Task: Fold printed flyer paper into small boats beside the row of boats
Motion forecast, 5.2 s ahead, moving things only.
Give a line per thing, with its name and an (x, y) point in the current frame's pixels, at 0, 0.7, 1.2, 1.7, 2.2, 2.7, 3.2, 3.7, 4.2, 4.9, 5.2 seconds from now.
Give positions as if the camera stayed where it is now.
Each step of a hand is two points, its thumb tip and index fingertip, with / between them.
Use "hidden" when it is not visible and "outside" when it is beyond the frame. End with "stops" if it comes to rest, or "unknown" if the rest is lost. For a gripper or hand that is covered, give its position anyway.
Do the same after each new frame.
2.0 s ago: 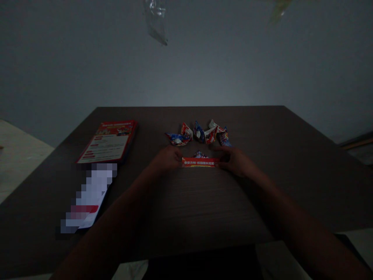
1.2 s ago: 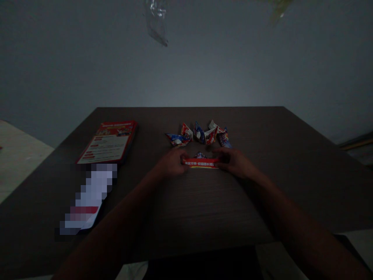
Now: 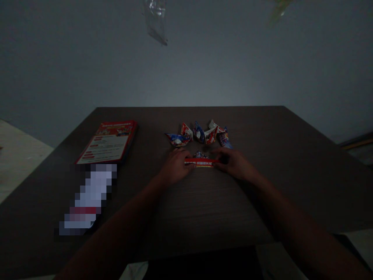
folded red printed flyer: (200, 161) (202, 158) (204, 159) (205, 168) (200, 171) (199, 172) (198, 173) (198, 171) (198, 166) stops
left hand: (195, 165)/(192, 161) (194, 163)/(194, 161) (195, 163)/(196, 159) (195, 172)/(199, 171) (197, 179)/(200, 177) (196, 175)/(198, 177) (197, 173)/(196, 174) (197, 173)/(189, 166) (194, 165)/(192, 167) (199, 168)/(193, 162) (197, 167)/(192, 162)
right hand: (215, 164)/(210, 154) (215, 164)/(210, 152) (217, 163)/(212, 155) (220, 168)/(212, 168) (207, 175)/(204, 173) (204, 176)/(199, 174) (204, 176)/(200, 173) (203, 176)/(195, 175) (201, 174)/(195, 173) stops

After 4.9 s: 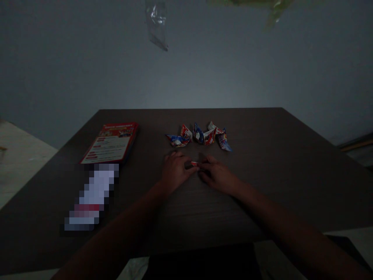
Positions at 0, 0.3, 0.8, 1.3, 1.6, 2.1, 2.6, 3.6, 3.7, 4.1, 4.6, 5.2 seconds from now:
folded red printed flyer: (196, 165) (195, 165) (196, 166) (195, 165) (196, 164) (203, 166) stops
left hand: (198, 168)/(192, 162) (196, 167)/(191, 163) (190, 161)/(190, 162) (197, 170)/(192, 164) (196, 167)/(193, 163) (197, 165)/(195, 161) (203, 170)/(202, 166) (198, 170)/(203, 168) (198, 170)/(203, 168) (205, 167)/(202, 167) (203, 167)/(201, 166) (199, 169)/(199, 168)
right hand: (201, 173)/(195, 170) (201, 173)/(195, 170) (201, 174)/(195, 172) (201, 174)/(195, 171) (202, 172)/(194, 169) (219, 160)/(212, 158) (221, 163)/(211, 159) (211, 165)/(211, 167) (210, 165)/(212, 167) (209, 165)/(211, 167) (206, 166)/(210, 165) (209, 167)/(213, 164)

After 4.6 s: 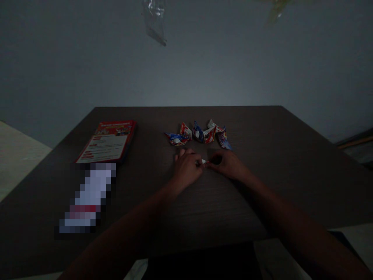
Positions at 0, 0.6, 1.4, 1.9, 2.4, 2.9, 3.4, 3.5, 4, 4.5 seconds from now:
right hand: (206, 165)/(210, 164) (209, 166)/(213, 163) (204, 167)/(209, 164) (214, 165)/(214, 161) (211, 169)/(211, 167) (208, 167)/(208, 169) (210, 167)/(210, 169) (209, 167)/(209, 168) (212, 165)/(211, 167) (209, 165)/(209, 166)

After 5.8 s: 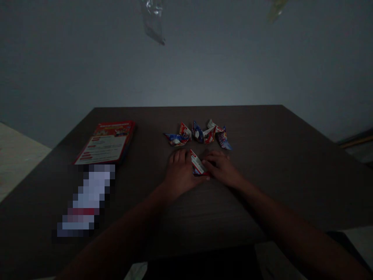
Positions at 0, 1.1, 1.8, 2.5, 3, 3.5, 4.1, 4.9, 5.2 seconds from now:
left hand: (209, 179)/(193, 153) (212, 183)/(210, 152) (206, 175)/(206, 158) (203, 160)/(200, 155) (204, 163)/(200, 160) (204, 165)/(201, 163) (205, 166)/(202, 164) (207, 166)/(203, 165) (204, 164)/(203, 162)
right hand: (203, 161)/(201, 163) (206, 168)/(212, 178) (204, 176)/(196, 170) (210, 160)/(205, 151) (209, 161)/(206, 158) (209, 163)/(207, 163) (208, 162)/(207, 164) (207, 161)/(208, 166) (208, 160)/(210, 165)

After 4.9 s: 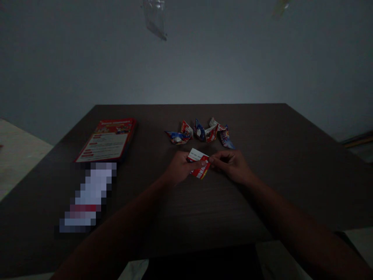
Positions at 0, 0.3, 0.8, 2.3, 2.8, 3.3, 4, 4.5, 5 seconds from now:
left hand: (209, 164)/(205, 163) (206, 162)/(205, 160) (203, 163)/(206, 160) (197, 156)/(196, 152) (203, 165)/(210, 159) (205, 159)/(204, 158) (211, 165)/(207, 161) (210, 163)/(206, 164) (207, 163)/(202, 161)
right hand: (209, 159)/(210, 165) (211, 158)/(213, 164) (213, 156)/(215, 161) (211, 156)/(215, 163) (212, 158)/(216, 162) (216, 153)/(215, 156) (212, 162)/(209, 163) (213, 165)/(208, 165) (215, 163)/(210, 164)

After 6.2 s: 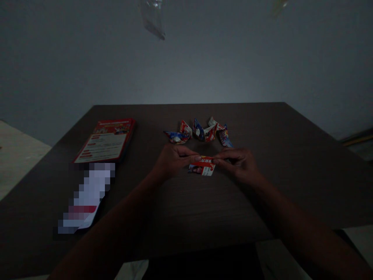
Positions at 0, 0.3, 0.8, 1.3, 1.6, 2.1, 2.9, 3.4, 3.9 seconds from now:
left hand: (201, 158)/(199, 157) (202, 159)/(201, 156) (205, 159)/(200, 163) (208, 163)/(207, 165) (207, 162)/(204, 165) (207, 161)/(203, 176) (208, 163)/(204, 170) (208, 162)/(207, 169) (204, 160)/(204, 161)

